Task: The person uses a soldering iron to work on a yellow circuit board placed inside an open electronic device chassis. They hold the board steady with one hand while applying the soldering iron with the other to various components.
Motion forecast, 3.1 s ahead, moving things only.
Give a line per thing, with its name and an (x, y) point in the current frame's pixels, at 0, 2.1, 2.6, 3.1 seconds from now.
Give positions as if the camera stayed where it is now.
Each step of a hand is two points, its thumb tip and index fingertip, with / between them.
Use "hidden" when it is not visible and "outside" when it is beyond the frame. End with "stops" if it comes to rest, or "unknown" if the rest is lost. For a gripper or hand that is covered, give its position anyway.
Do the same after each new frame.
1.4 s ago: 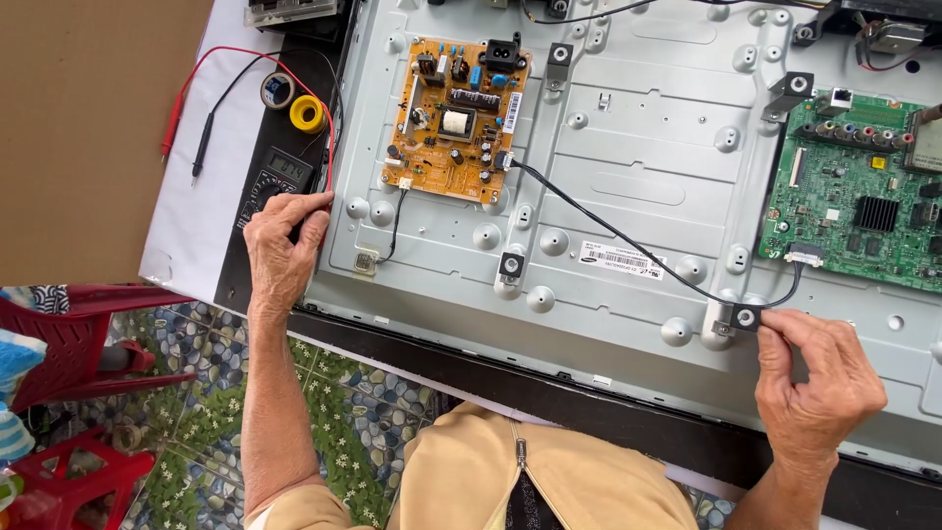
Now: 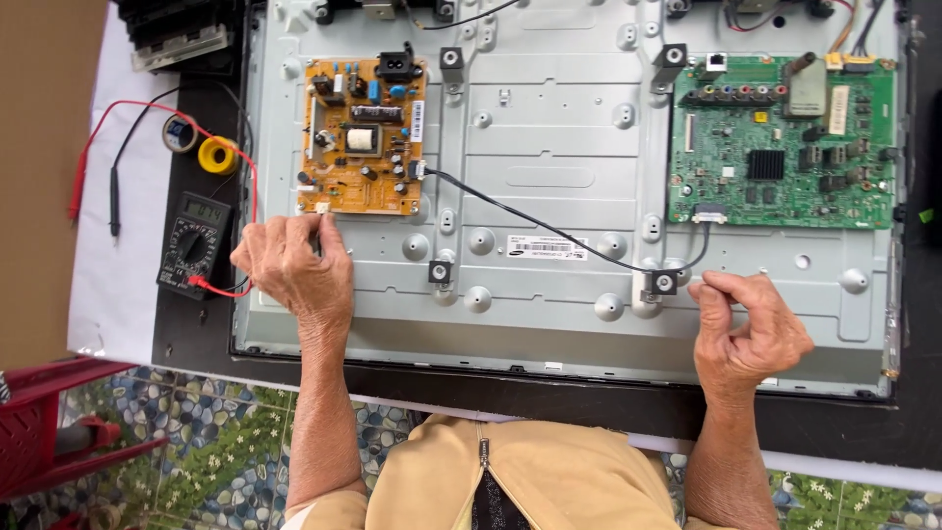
right hand: (707, 273)/(709, 278) outside unknown

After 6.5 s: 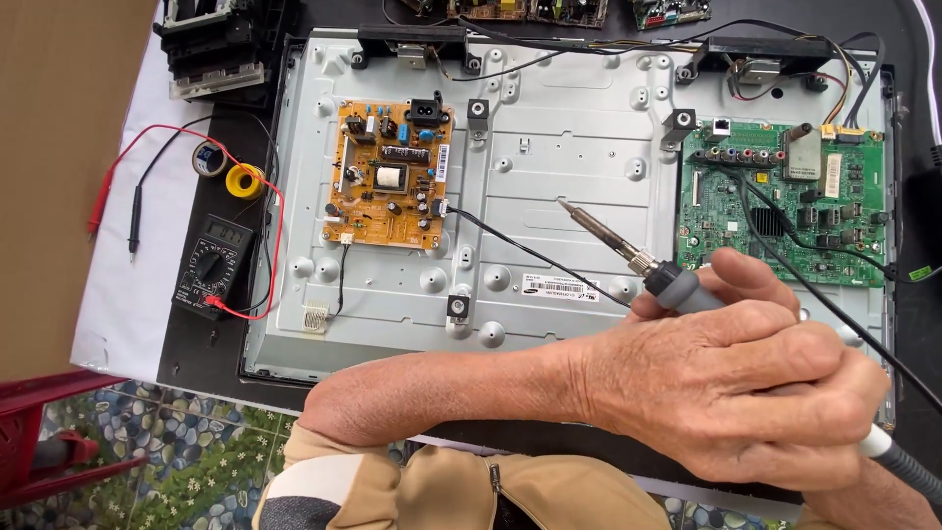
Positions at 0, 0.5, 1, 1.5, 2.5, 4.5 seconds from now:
white and grey soldering iron: (704, 302) outside outside outside (900, 321) hidden
left hand: (686, 324)/(711, 297) (657, 401)/(665, 385) (463, 331)/(441, 281) (490, 301)/(474, 293) (479, 292)/(471, 285) (488, 304)/(473, 287)
right hand: (738, 436)/(714, 342) (930, 336)/(883, 394) outside (912, 293)/outside (872, 296)/(913, 281) outside

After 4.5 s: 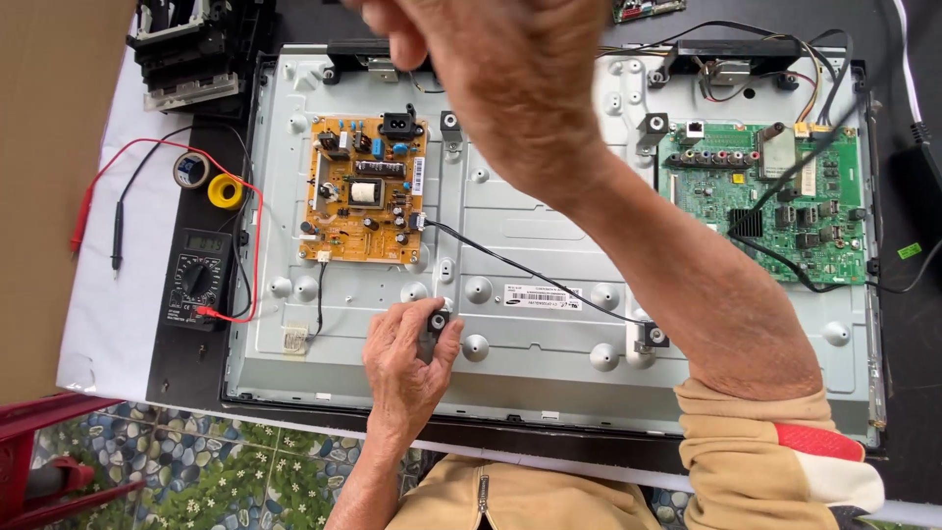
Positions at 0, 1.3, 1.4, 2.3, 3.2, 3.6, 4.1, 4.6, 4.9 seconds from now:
white and grey soldering iron: hidden (416, 76) (412, 83) (500, 38) (387, 124) (383, 128) (393, 93) (455, 28) (438, 60)
yellow solder wire spool: (225, 190) (225, 190) (225, 190) (224, 186) (296, 160) (313, 164) (359, 170) (327, 132) (328, 127)
left hand: (459, 322)/(443, 305) (306, 188)/(314, 173) (291, 185)/(305, 175) (209, 188)/(189, 173) (297, 157)/(269, 145) (274, 159)/(266, 116) (337, 181)/(330, 152) (320, 133)/(310, 119) (326, 121)/(316, 105)
right hand: outside (364, 113)/(363, 90) (357, 124)/(356, 99) (423, 83)/(428, 63) (314, 146)/(303, 87) (316, 159)/(304, 101) (337, 140)/(339, 124) (394, 54)/(394, 49) (382, 79)/(387, 74)

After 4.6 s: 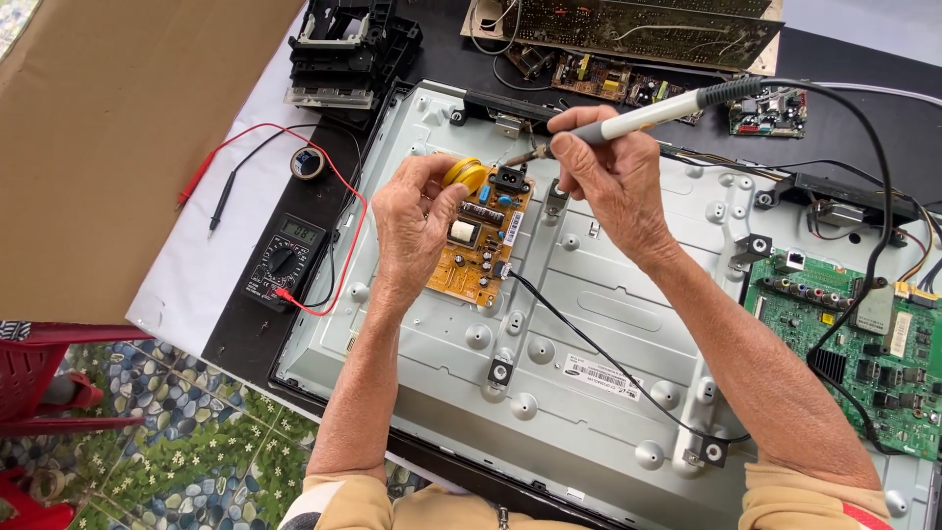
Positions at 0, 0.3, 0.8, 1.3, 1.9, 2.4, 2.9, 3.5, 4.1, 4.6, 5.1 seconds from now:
white and grey soldering iron: (615, 127) (590, 148) (567, 180) (566, 180) (565, 189) (560, 197) (550, 203) (555, 199) (558, 200) (552, 205) (537, 212)
yellow solder wire spool: (465, 178) (461, 171) (446, 186) (443, 191) (431, 184) (433, 191) (440, 190) (438, 181) (436, 184) (441, 184) (444, 183)
left hand: (462, 180)/(457, 165) (465, 167)/(460, 151) (457, 175)/(450, 166) (452, 179)/(444, 174) (438, 170)/(433, 163) (451, 182)/(443, 175) (457, 187)/(445, 175) (439, 190)/(437, 170) (446, 186)/(439, 168) (447, 188)/(444, 170) (449, 191)/(447, 173)
right hand: (554, 134)/(551, 127) (535, 151)/(538, 146) (517, 182)/(520, 166) (518, 183)/(520, 166) (513, 188)/(516, 168) (510, 196)/(512, 177) (504, 201)/(504, 180) (506, 199)/(509, 178) (507, 197)/(510, 180) (504, 204)/(506, 182) (495, 208)/(490, 187)

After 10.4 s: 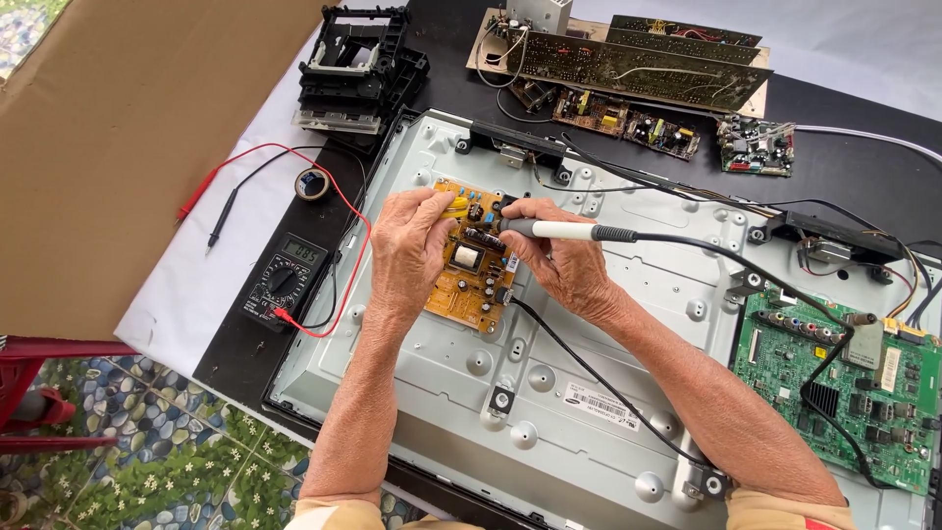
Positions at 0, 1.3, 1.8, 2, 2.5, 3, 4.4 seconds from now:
white and grey soldering iron: (545, 228) (547, 232) (561, 243) (555, 248) (548, 254) (523, 286) (513, 293)
yellow solder wire spool: (455, 208) (452, 207) (439, 242) (433, 246) (416, 252) (413, 259) (407, 257)
left hand: (455, 217)/(453, 197) (453, 217)/(453, 198) (440, 245)/(436, 222) (439, 251)/(429, 231) (433, 248)/(415, 234) (431, 251)/(413, 238) (426, 250)/(408, 240)
right hand: (504, 228)/(507, 211) (502, 232)/(505, 214) (508, 244)/(512, 224) (505, 249)/(505, 226) (501, 254)/(500, 233) (478, 285)/(474, 262) (470, 293)/(464, 268)

